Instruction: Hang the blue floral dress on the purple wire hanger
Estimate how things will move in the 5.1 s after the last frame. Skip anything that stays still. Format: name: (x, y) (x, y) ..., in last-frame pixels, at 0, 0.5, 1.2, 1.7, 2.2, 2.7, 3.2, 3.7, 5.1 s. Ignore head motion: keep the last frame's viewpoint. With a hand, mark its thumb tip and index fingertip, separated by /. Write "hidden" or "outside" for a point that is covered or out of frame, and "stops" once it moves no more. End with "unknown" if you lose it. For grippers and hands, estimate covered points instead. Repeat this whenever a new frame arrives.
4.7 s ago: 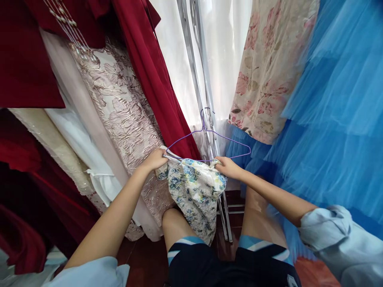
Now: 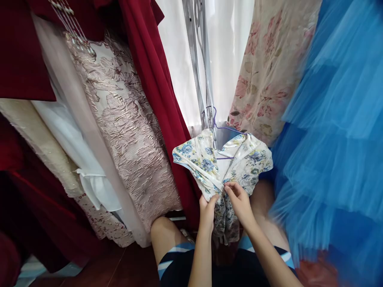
blue floral dress: (221, 179) (220, 175) (218, 179) (221, 175) (219, 176) (220, 181) (219, 173) (222, 181) (239, 190)
left hand: (217, 193)/(212, 185) (221, 193)/(216, 184) (206, 193)/(192, 188) (221, 193)/(221, 192) (228, 203)/(228, 204) (213, 147)/(215, 140) (199, 127)/(201, 130) (179, 163)/(181, 165) (230, 187)/(230, 181)
right hand: (225, 187)/(224, 187) (226, 190)/(226, 193) (224, 193)/(226, 198) (221, 186)/(224, 192) (216, 139)/(218, 145) (219, 147)/(219, 151) (219, 154)/(223, 158) (227, 177)/(229, 180) (234, 165)/(230, 165)

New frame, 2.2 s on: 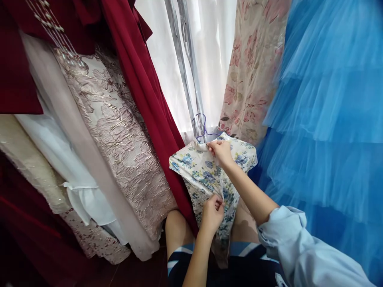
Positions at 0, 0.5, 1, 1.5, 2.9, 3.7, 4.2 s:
blue floral dress: (212, 179) (214, 184) (213, 177) (216, 184) (232, 191) (209, 204) (204, 199)
left hand: (223, 205)/(224, 206) (205, 152)/(207, 145) (191, 134)/(193, 137) (174, 169)/(176, 171) (224, 189)/(223, 183) (177, 202)/(179, 206) (160, 178)/(167, 179)
right hand: (208, 144)/(210, 150) (211, 152)/(211, 155) (212, 158)/(215, 162) (221, 180)/(223, 183) (226, 167)/(222, 168) (218, 156)/(218, 158) (220, 158)/(224, 162)

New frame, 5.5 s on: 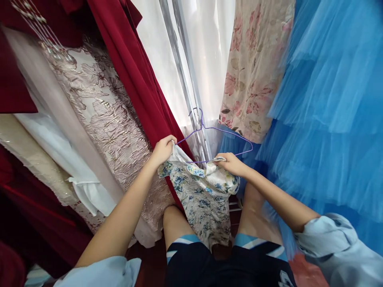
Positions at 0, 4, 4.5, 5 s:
blue floral dress: (202, 191) (197, 184) (203, 178) (199, 179)
left hand: (171, 144)/(176, 145) (175, 188)/(182, 180) (211, 202)/(211, 202) (213, 203)/(207, 200)
right hand: (216, 162)/(218, 166) (212, 195)/(216, 200) (210, 200)/(215, 205) (207, 177)/(207, 184)

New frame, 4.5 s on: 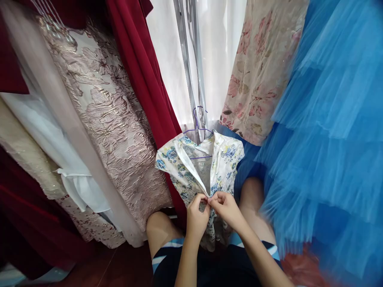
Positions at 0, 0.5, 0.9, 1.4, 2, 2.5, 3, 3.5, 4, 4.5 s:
blue floral dress: (202, 177) (198, 177) (197, 176) (202, 179) (196, 172) (209, 212) (223, 203) (201, 200) (192, 188) (195, 184)
left hand: (209, 202)/(209, 202) (211, 203)/(205, 200) (214, 205)/(210, 201) (199, 146)/(201, 146) (141, 137)/(146, 143) (202, 169)/(202, 173) (212, 205)/(213, 208) (157, 187)/(161, 184) (154, 160)/(155, 163) (168, 139)/(173, 137)
right hand: (208, 199)/(212, 205) (207, 176)/(207, 183) (200, 140)/(200, 145) (203, 145)/(205, 152) (204, 180)/(208, 185) (199, 194)/(198, 183) (225, 156)/(223, 158) (220, 156)/(218, 157) (220, 159)/(219, 160) (224, 161)/(218, 159)

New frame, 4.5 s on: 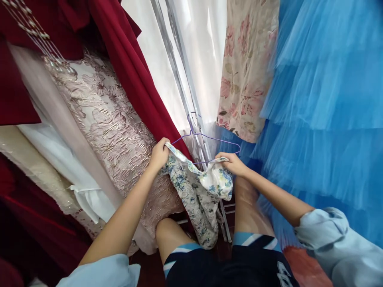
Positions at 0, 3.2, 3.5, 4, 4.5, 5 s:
blue floral dress: (197, 187) hidden (205, 184) (214, 177) (210, 184) (213, 183)
right hand: (223, 162)/(217, 161) (216, 209)/(211, 206) (217, 195)/(215, 188) (214, 198)/(217, 197) (214, 199)/(217, 205) (219, 208)/(222, 213)

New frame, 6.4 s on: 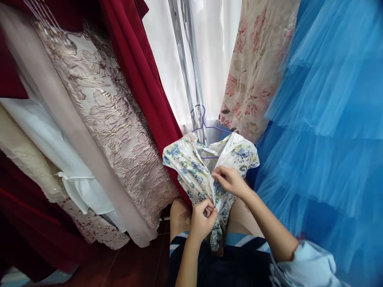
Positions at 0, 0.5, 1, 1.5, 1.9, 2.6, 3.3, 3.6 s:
blue floral dress: (209, 177) (211, 173) (215, 174) (211, 172) (210, 166) (224, 172) (228, 199) (233, 209)
left hand: (215, 209)/(213, 214) (227, 213)/(225, 217) (208, 141)/(211, 134) (200, 133)/(202, 134) (167, 136)/(169, 136) (205, 161)/(207, 163) (215, 190)/(226, 183) (218, 207)/(218, 207)
right hand: (214, 175)/(215, 178) (210, 135)/(210, 136) (215, 137)/(215, 141) (205, 146)/(209, 151) (212, 161)/(214, 162) (221, 179)/(223, 167) (219, 188)/(220, 191) (228, 182)/(225, 183)

